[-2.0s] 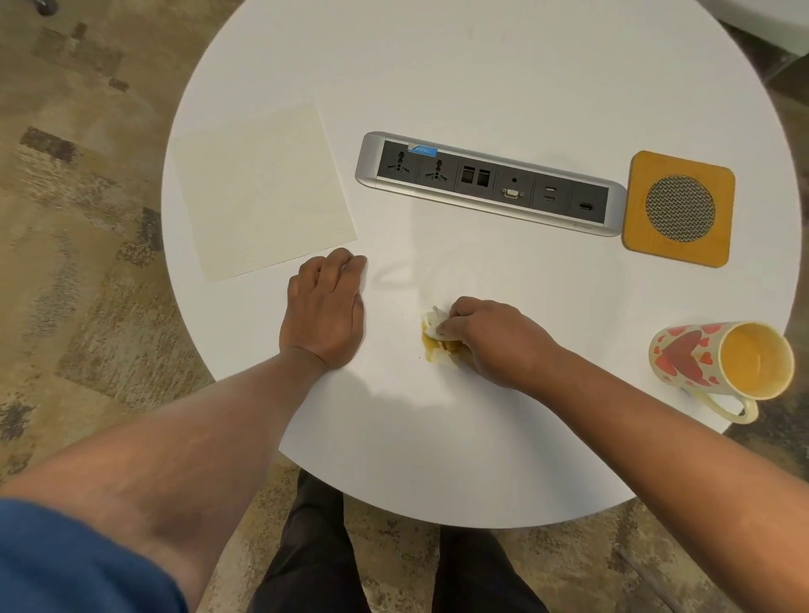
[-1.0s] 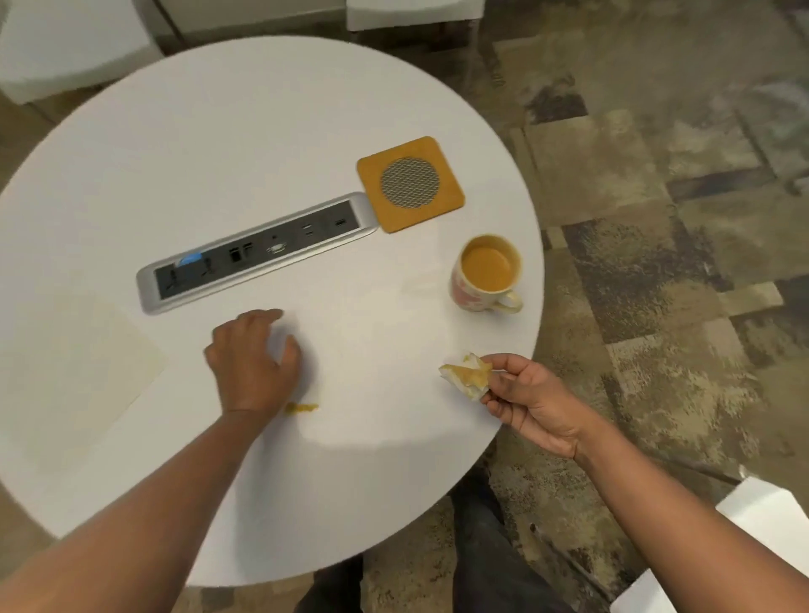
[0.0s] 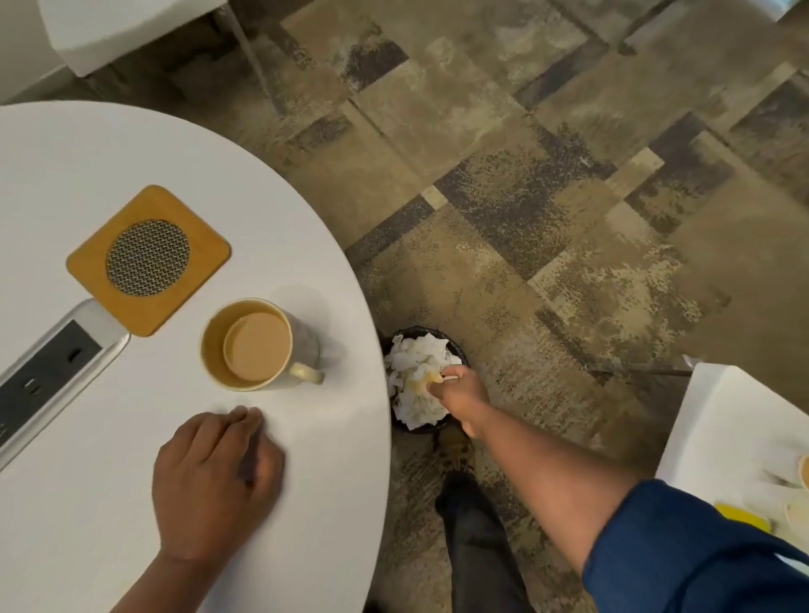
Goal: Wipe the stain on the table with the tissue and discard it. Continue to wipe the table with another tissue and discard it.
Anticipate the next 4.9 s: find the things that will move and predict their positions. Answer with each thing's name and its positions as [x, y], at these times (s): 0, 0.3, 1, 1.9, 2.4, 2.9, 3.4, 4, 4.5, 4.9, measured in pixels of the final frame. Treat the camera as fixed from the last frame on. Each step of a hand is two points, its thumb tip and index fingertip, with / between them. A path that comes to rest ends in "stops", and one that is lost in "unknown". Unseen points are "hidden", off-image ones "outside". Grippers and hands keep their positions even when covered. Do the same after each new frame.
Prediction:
crumpled yellow-stained tissue: [427, 380] [448, 389] hidden hidden hidden hidden hidden hidden hidden hidden
white paper tissue: outside outside outside outside outside outside outside outside outside [35, 535]
left hand: [257, 436]/[249, 418] [256, 438]/[249, 419] [256, 449]/[251, 422] outside outside outside outside outside outside outside
right hand: [428, 384]/[443, 373] [445, 400]/[461, 379] [423, 374]/[418, 365] outside/[4, 608] outside outside outside outside [1, 489]/outside [131, 520]/[54, 521]

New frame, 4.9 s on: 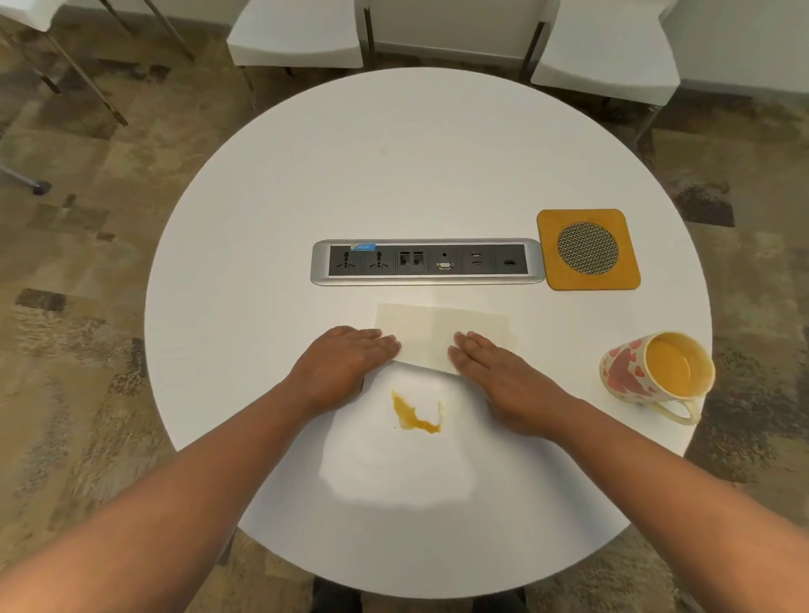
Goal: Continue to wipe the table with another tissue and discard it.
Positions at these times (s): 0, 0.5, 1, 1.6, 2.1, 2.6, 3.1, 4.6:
white paper tissue: [440, 337] [441, 335] [440, 377] [406, 401] [391, 384] [384, 405] [404, 420] [460, 399]
left hand: [353, 363]/[393, 344] [347, 345]/[368, 318] [306, 361]/[321, 332] stops
right hand: [492, 380]/[453, 340] [443, 365]/[415, 330] [415, 402]/[412, 362] [382, 418]/[397, 374] [362, 392]/[376, 347] [364, 434]/[354, 388] [407, 438]/[383, 406] [482, 432]/[476, 389]

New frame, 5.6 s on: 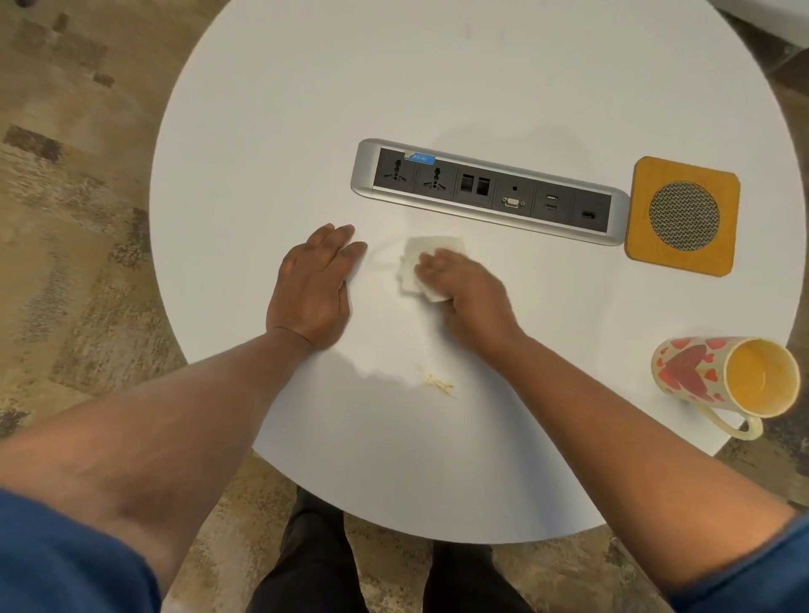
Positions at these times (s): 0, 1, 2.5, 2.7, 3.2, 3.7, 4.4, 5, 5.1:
white paper tissue: [430, 265] [501, 354] [513, 319] [462, 361] [516, 290] [474, 321] [590, 276] [399, 250] [383, 290]
right hand: [447, 298]/[418, 276] [536, 361]/[524, 340] [532, 348]/[511, 316] [484, 384]/[460, 365] [542, 315]/[525, 288] [506, 346]/[485, 324] [596, 300]/[592, 274] [427, 268]/[405, 257] [420, 292]/[391, 288]

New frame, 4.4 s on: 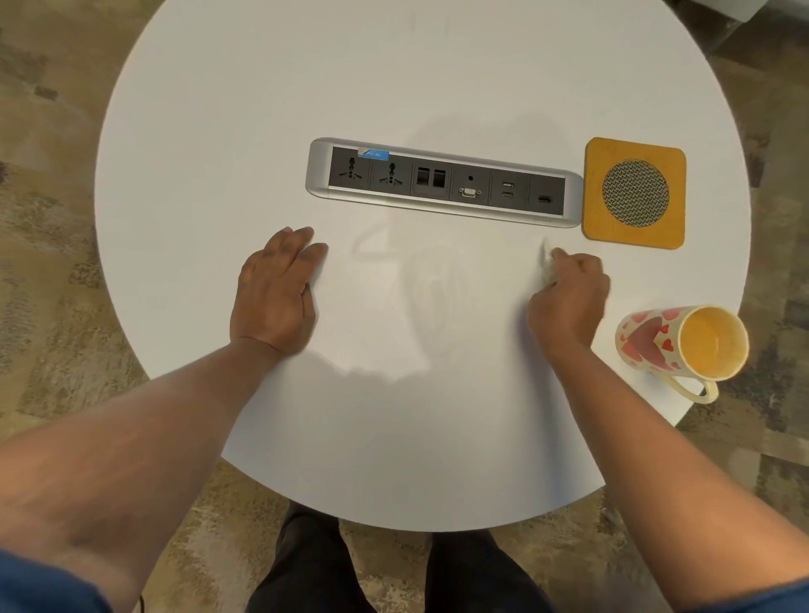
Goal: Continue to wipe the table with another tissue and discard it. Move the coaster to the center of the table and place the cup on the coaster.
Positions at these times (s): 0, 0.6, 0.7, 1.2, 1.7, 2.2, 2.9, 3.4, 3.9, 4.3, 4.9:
white paper tissue: [550, 259] [360, 249] [347, 290] [422, 417] [450, 279] [388, 384] [538, 415] [669, 480] [628, 472] [612, 451] hidden
left hand: [297, 280]/[315, 250] [298, 283]/[315, 250] [299, 284]/[316, 251] [297, 282]/[315, 252] [297, 283]/[316, 250] [296, 283]/[314, 250] [446, 342]/[463, 320] [590, 450]/[601, 424] [593, 424]/[589, 407] [596, 423]/[595, 411] [590, 420]/[607, 418]
right hand: [557, 282]/[552, 257] [389, 265]/[366, 255] [383, 290]/[355, 287] [455, 403]/[433, 408] [477, 299]/[456, 288] [400, 415]/[389, 403] [533, 420]/[548, 403] [665, 504]/[662, 479] [629, 477]/[633, 478] [613, 467]/[625, 463] [741, 431]/[746, 425]

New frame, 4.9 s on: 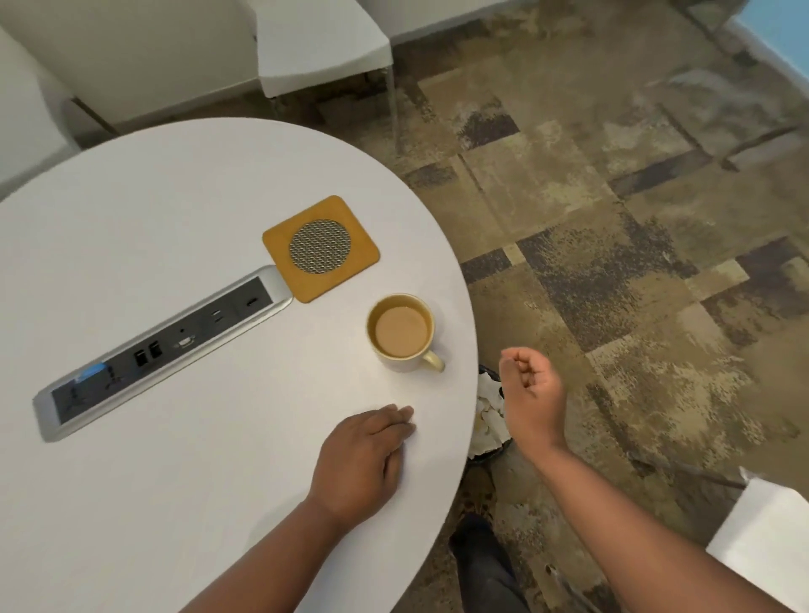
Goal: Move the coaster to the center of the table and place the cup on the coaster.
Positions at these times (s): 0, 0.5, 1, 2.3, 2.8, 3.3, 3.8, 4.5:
square wooden coaster with mesh center: [320, 246] [320, 246] [319, 248] [231, 503] stops
left hand: [395, 445]/[413, 430] [316, 326]/[305, 297] [298, 284]/[301, 289] [194, 557]/[177, 600] [196, 556]/[185, 595] [226, 518]/[213, 501] [350, 386]/[355, 352] [352, 379]/[358, 345]
right hand: [506, 360]/[501, 353] [406, 259]/[400, 246] [372, 239]/[367, 235] [262, 506]/[278, 482] [272, 499]/[287, 472] [338, 450]/[332, 442] [435, 355]/[430, 357] [419, 371]/[410, 386]

